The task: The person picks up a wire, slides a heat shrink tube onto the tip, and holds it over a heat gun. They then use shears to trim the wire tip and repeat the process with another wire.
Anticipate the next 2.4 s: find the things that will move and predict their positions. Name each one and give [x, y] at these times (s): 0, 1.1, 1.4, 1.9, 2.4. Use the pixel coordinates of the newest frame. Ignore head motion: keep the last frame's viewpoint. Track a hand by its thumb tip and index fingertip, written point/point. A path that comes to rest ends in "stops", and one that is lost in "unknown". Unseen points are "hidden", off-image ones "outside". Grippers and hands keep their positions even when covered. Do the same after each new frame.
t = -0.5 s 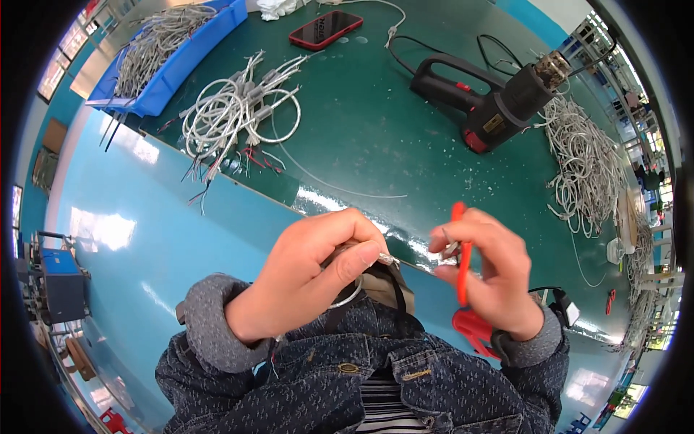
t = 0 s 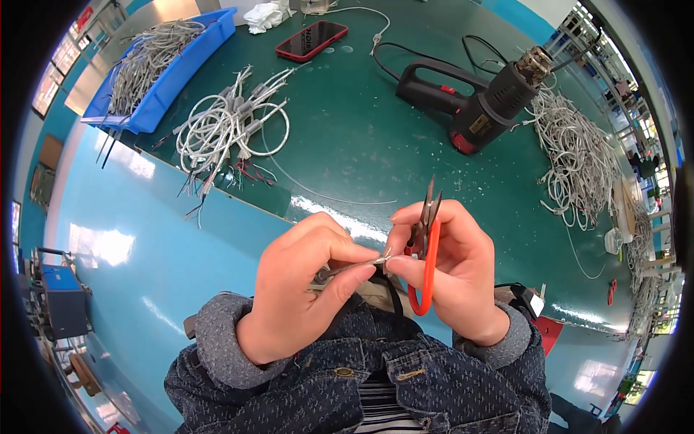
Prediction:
orange-handled shears: [426, 241] [430, 237] [439, 241] [431, 261] [436, 265]
gray-white wire: [364, 264] [375, 260] [374, 284] [379, 312] [376, 312]
left hand: [370, 273]/[364, 260] [366, 272]/[366, 265] [366, 290]/[372, 276] [367, 325]/[375, 306] [369, 320]/[374, 301]
right hand: [390, 266]/[392, 217] [394, 258]/[399, 202] [421, 260]/[410, 235] [433, 279]/[409, 263] [435, 285]/[408, 269]

